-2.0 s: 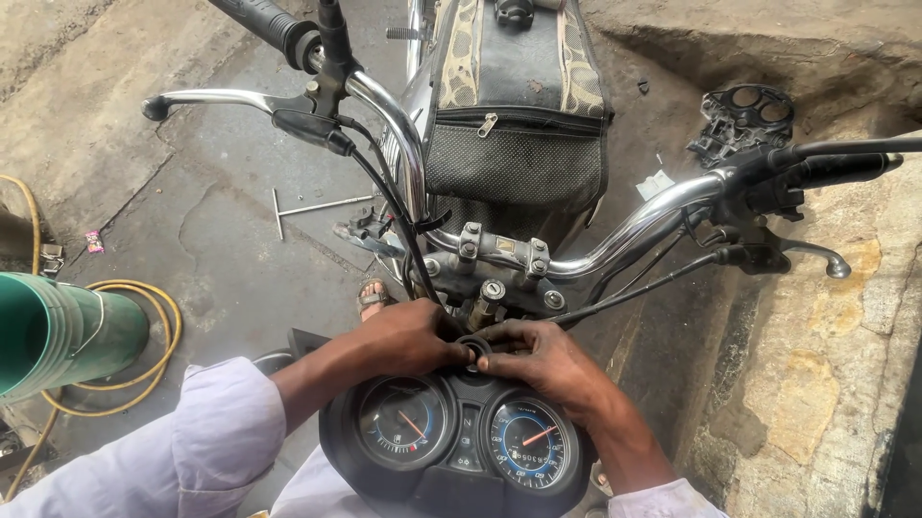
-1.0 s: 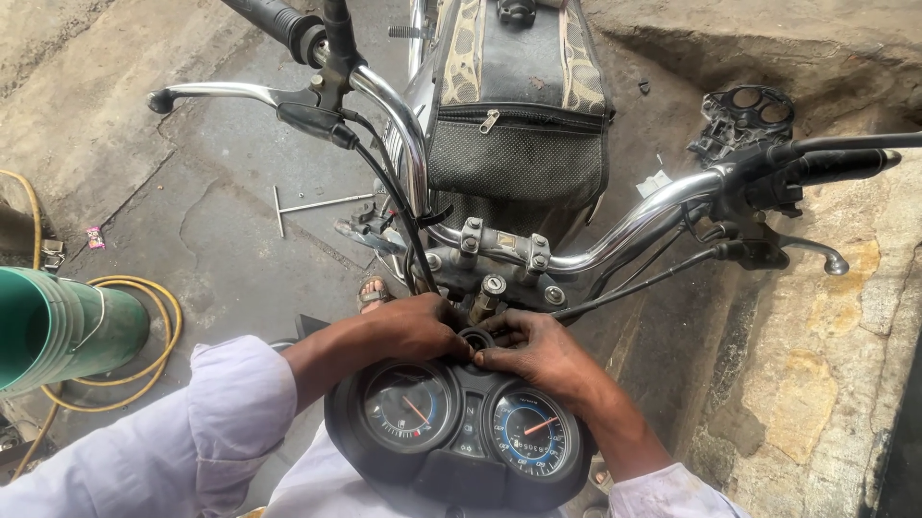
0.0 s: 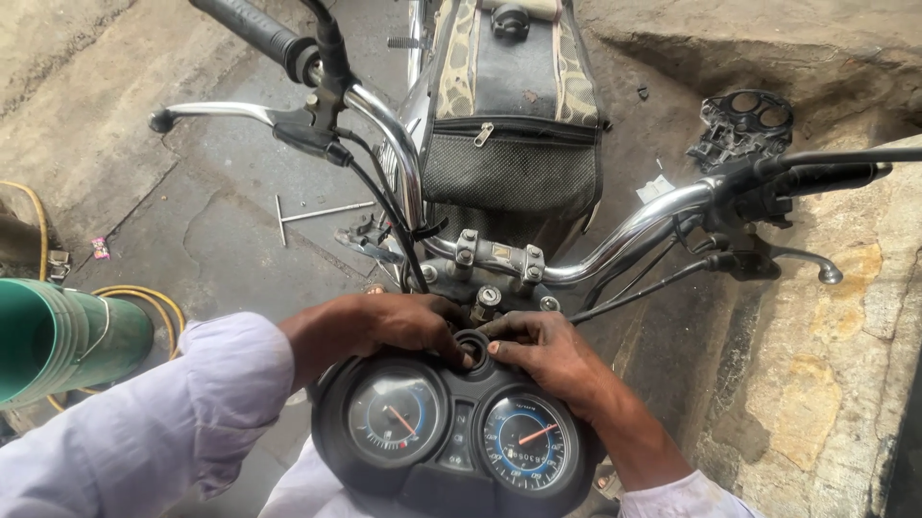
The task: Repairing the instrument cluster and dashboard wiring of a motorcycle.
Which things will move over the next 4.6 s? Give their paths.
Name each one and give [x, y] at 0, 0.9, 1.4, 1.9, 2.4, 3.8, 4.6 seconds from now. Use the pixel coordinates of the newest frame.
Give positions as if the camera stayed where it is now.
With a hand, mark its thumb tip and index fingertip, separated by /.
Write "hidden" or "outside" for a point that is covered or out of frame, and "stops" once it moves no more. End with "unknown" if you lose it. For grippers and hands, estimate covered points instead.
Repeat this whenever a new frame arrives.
black twin-dial instrument cluster: [457, 429] [501, 352] [512, 324] [521, 300] [513, 310] [501, 327] [505, 322]
left hand: [468, 361]/[468, 345] [492, 267]/[458, 266] [508, 250]/[506, 242] [499, 245]/[503, 245] [466, 271]/[484, 242] [460, 270]/[495, 261] [467, 270]/[488, 266]
right hand: [488, 349]/[479, 337] [513, 277]/[517, 271] [537, 285]/[535, 273] [593, 277]/[578, 306] [575, 273]/[573, 302] [543, 266]/[515, 253] [549, 272]/[512, 269]

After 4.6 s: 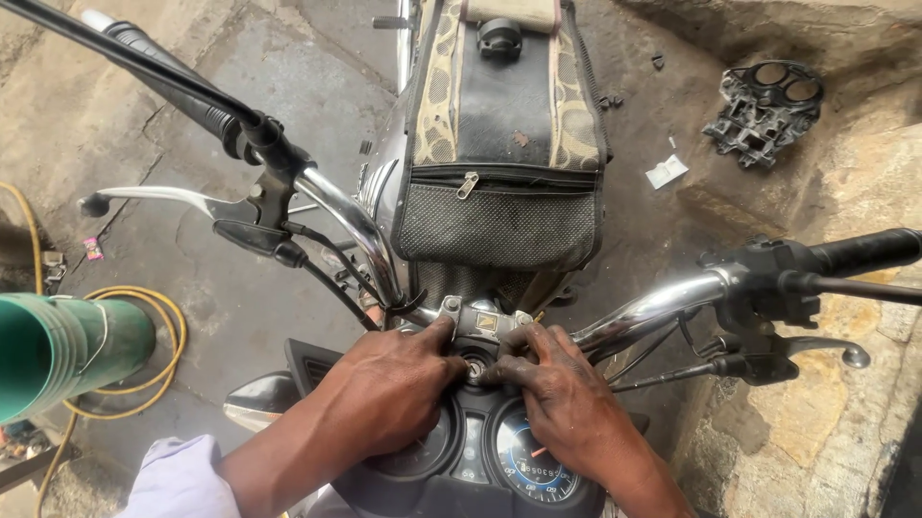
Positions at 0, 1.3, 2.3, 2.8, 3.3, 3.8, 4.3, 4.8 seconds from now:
left hand: [428, 392]/[456, 372] [431, 383]/[465, 358] [425, 386]/[455, 361] [426, 391]/[454, 371] [427, 392]/[450, 368] [423, 386]/[451, 348] [310, 410]/[299, 408] [374, 424]/[385, 431]
right hand: [525, 378]/[485, 369] [523, 375]/[485, 356] [515, 381]/[481, 371] [510, 388]/[478, 370] [508, 395]/[480, 375] [510, 391]/[481, 355] [506, 388]/[515, 366] [502, 414]/[507, 396]

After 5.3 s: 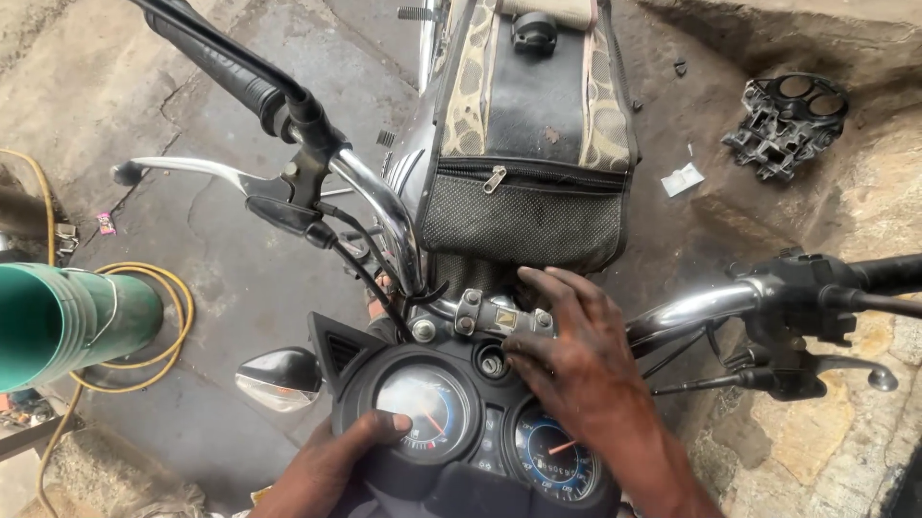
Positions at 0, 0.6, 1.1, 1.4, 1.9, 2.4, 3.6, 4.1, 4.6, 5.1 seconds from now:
black twin-dial instrument cluster: [487, 437] [485, 434] [482, 431] [492, 436] [492, 431] [488, 425] [480, 420] [490, 419] [488, 416] [493, 407]
left hand: [400, 409]/[399, 407] [396, 417]/[382, 413] [390, 408]/[397, 414] [404, 416]/[403, 391] [404, 413]/[404, 392] [401, 397]/[393, 394] [348, 367]/[331, 352] [479, 374]/[483, 345] [462, 366]/[480, 339] [465, 365]/[473, 336]
right hand: [509, 366]/[515, 351] [498, 350]/[502, 335] [493, 356]/[488, 333] [495, 356]/[491, 343] [494, 349]/[498, 287] [489, 347]/[489, 285] [544, 436]/[544, 374] [522, 416]/[529, 352] [493, 402]/[509, 350] [495, 392]/[511, 359]

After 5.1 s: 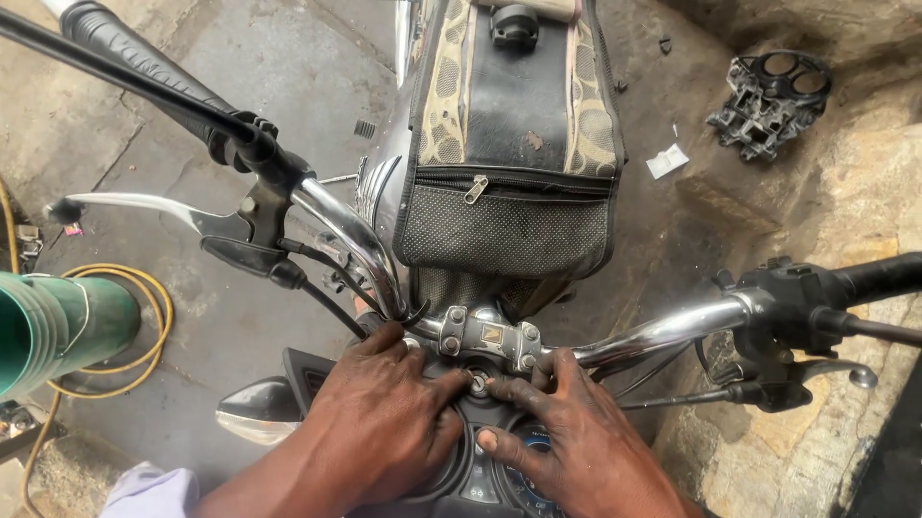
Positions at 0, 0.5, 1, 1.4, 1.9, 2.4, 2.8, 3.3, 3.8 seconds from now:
left hand: [445, 418]/[454, 379] [444, 424]/[457, 383] [441, 429]/[453, 394] [445, 428]/[461, 389] [448, 426]/[467, 379] [444, 425]/[465, 387] [443, 419]/[461, 384] [451, 414]/[476, 369] [461, 422]/[479, 370]
right hand: [478, 442]/[495, 395] [477, 451]/[487, 395] [471, 456]/[481, 396] [476, 453]/[489, 399] [474, 454]/[497, 387] [464, 459]/[493, 382] [463, 457]/[490, 382] [469, 451]/[498, 380] [471, 457]/[505, 374]

